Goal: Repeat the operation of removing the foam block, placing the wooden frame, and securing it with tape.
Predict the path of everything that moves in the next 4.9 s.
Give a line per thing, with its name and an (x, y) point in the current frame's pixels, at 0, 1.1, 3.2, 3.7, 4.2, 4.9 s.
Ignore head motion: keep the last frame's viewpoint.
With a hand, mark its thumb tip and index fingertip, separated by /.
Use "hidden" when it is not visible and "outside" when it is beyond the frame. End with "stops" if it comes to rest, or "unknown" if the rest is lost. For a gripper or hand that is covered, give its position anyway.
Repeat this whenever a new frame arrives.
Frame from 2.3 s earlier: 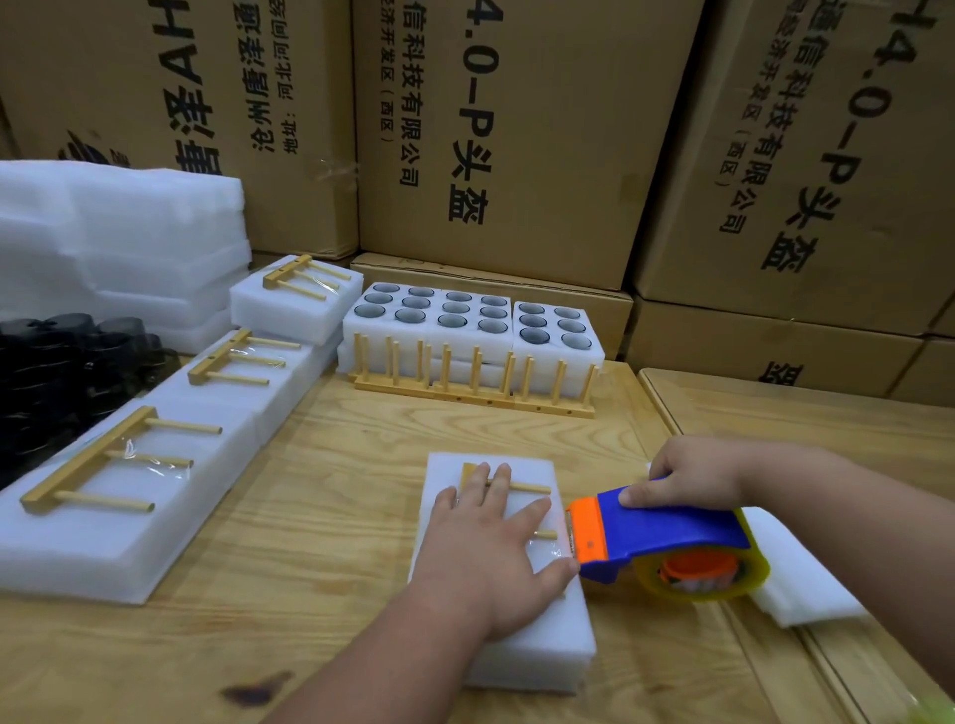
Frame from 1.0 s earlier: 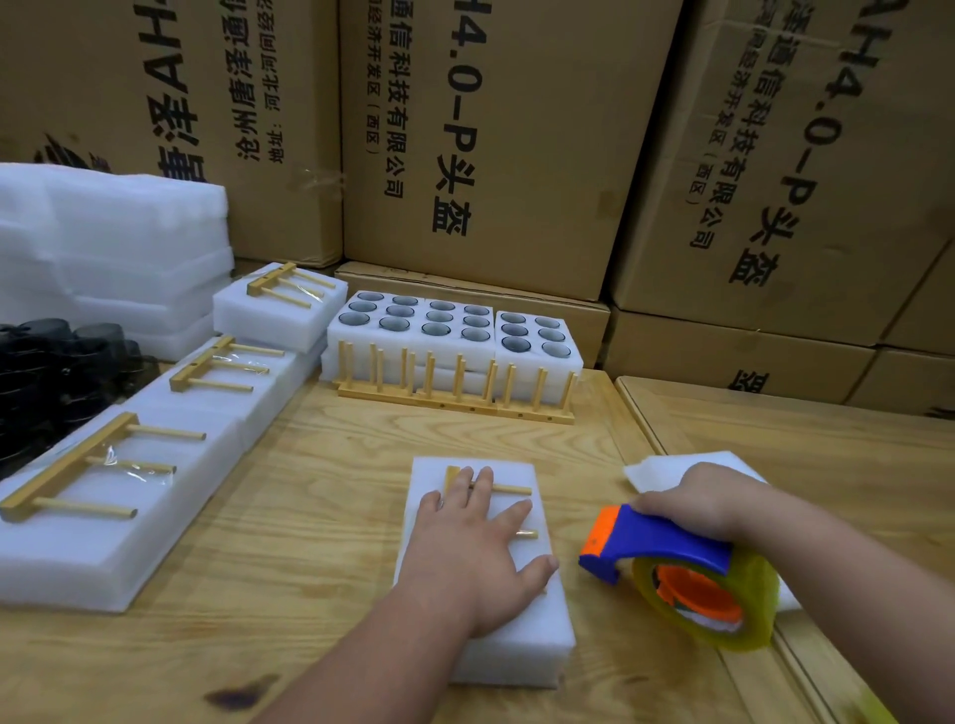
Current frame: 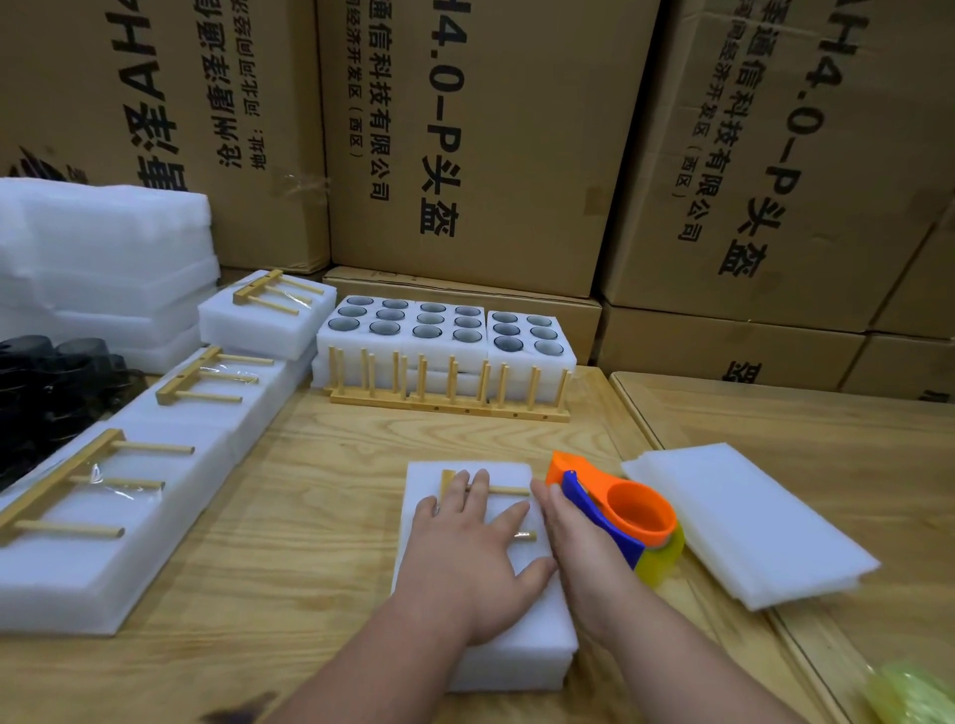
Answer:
foam block with taped wooden rack: (486, 576) (485, 575) (201, 359) (200, 365) (189, 372) (189, 372)
left hand: (548, 556)/(525, 491) (451, 596)/(441, 623) (151, 345)/(126, 378) (152, 347)/(101, 346) unknown
right hand: (531, 487)/(505, 494) (543, 543)/(543, 547) unknown

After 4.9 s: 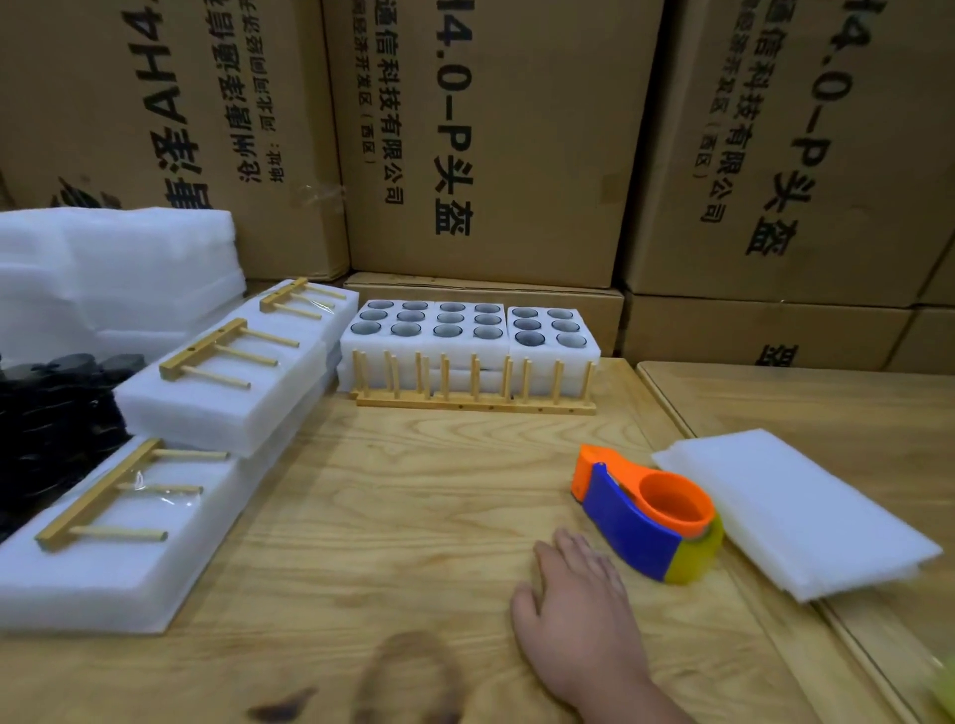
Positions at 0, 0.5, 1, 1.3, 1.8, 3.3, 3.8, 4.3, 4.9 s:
foam block holding six glass cups: (551, 334) (551, 334) (551, 334) (551, 334) (551, 334) hidden (491, 491) (494, 550) (491, 553)

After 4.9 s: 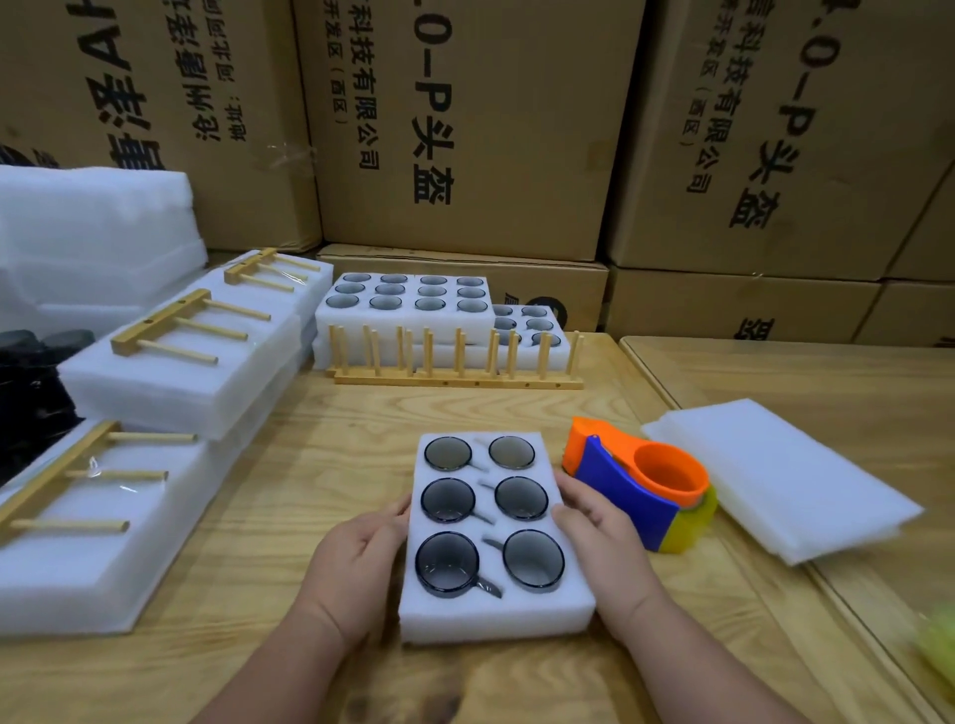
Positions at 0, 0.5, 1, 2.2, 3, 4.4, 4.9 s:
foam block holding six glass cups: (489, 530) (497, 556) (502, 579) (501, 606) stops
thin white foam sheet: (783, 472) (783, 472) (783, 472) (757, 463) (784, 341) (514, 532) (523, 535)
left hand: (407, 520)/(443, 512) (412, 516)/(422, 533) (395, 504)/(426, 529) (401, 515)/(416, 558) (404, 515)/(420, 555) (399, 521)/(377, 563) (397, 506)/(400, 541)
right hand: (548, 511)/(532, 470) (577, 516)/(559, 506) (574, 513)/(563, 504) (740, 463)/(805, 441) (811, 317)/(827, 289) (549, 543)/(560, 515) (609, 522)/(582, 498)

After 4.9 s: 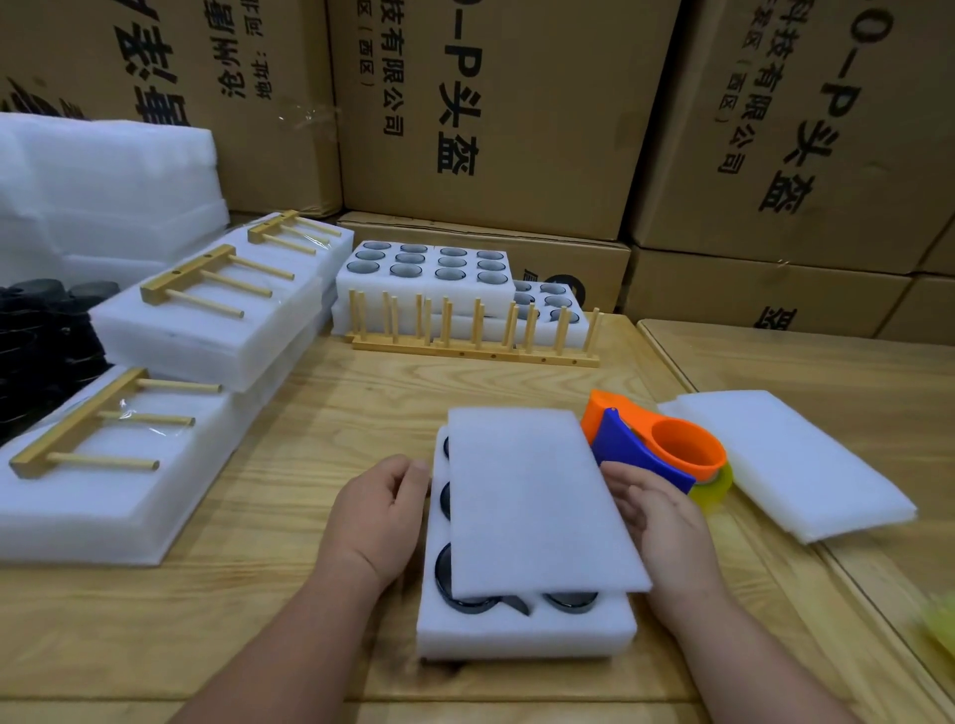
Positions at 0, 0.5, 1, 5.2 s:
thin white foam sheet: (537, 500) (534, 499) (533, 501) (532, 557)
left hand: (418, 463)/(418, 497) (427, 467)/(407, 513) (432, 483)/(413, 517) (478, 405)/(461, 383)
right hand: (624, 492)/(599, 467) (626, 473)/(590, 476) (602, 486)/(593, 492) (582, 499)/(573, 506)

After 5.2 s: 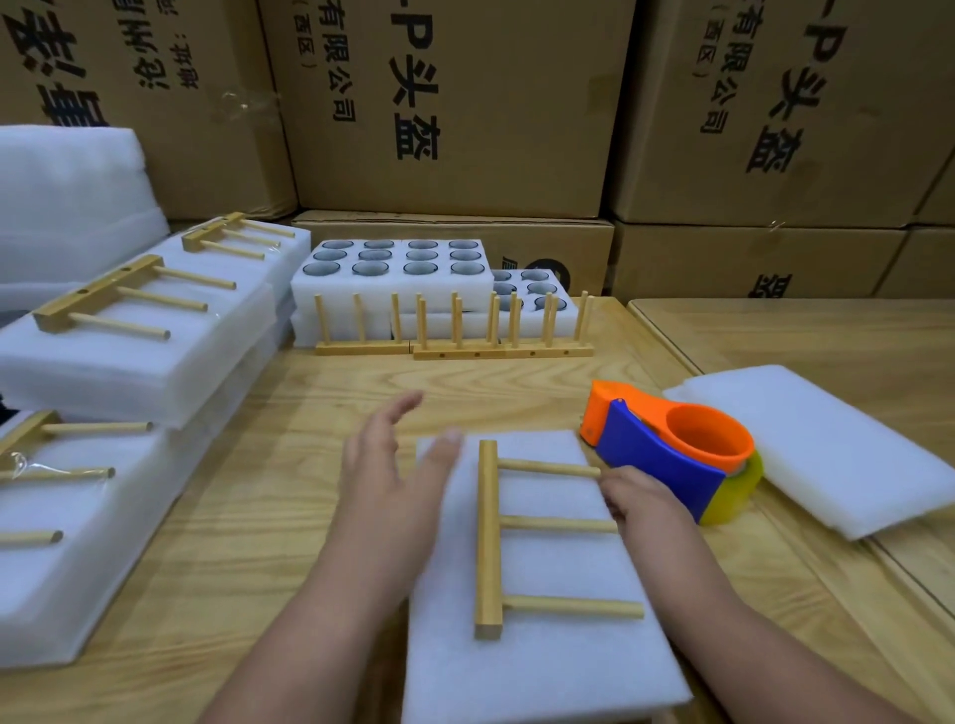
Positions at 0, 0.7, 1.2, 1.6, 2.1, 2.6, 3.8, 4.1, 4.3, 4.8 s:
blue and orange tape dispenser: (671, 449) (671, 449) (671, 449) (671, 449) (648, 438) (585, 331) (557, 297) (538, 305) (516, 307) (507, 322)
foam block holding six glass cups: hidden (489, 534) (499, 529) (498, 529) (497, 506) stops
thin white foam sheet: (540, 582) (490, 486) (502, 492) stops
left hand: (458, 419)/(436, 393) (395, 433)/(439, 430) (404, 448)/(405, 407) (410, 447)/(411, 401) (393, 429)/(397, 401) (347, 383)/(364, 368) (518, 333)/(491, 284) (404, 214)/(451, 296) (454, 265)/(471, 298) (460, 261)/(459, 284)
right hand: (592, 514)/(582, 523) (570, 440)/(525, 460) (551, 456)/(543, 448) (571, 441)/(553, 430) (638, 436)/(668, 424) (601, 337)/(599, 341) (585, 256)/(550, 301) (573, 250)/(528, 291) (554, 262)/(521, 318) (543, 272)/(540, 331)

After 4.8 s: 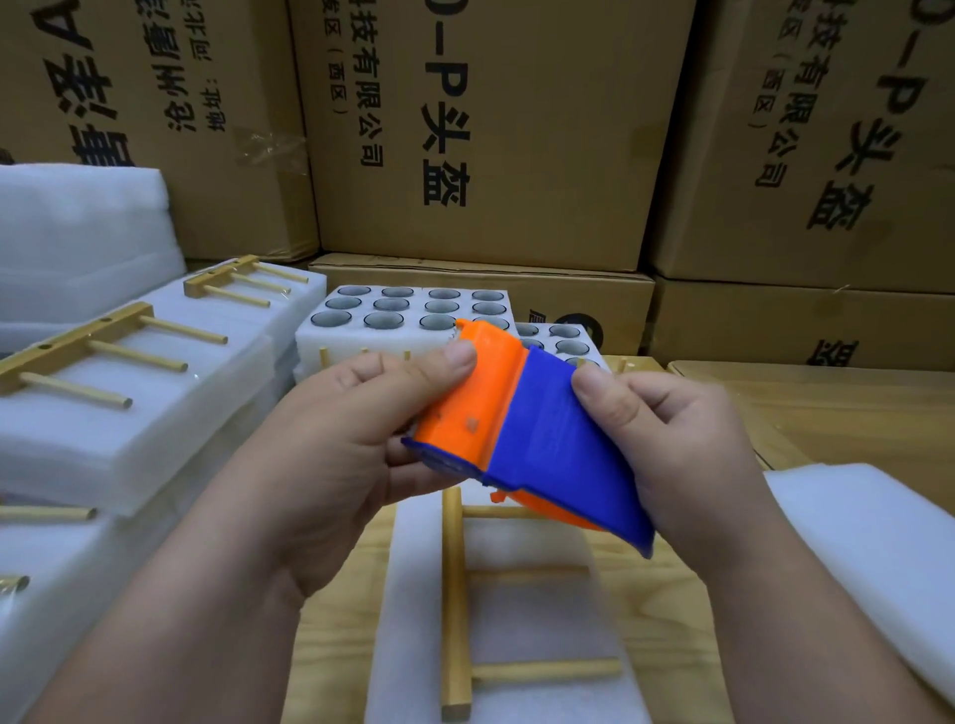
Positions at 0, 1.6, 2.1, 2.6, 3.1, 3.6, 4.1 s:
blue and orange tape dispenser: (534, 440) hidden hidden hidden hidden (694, 569) (666, 568)

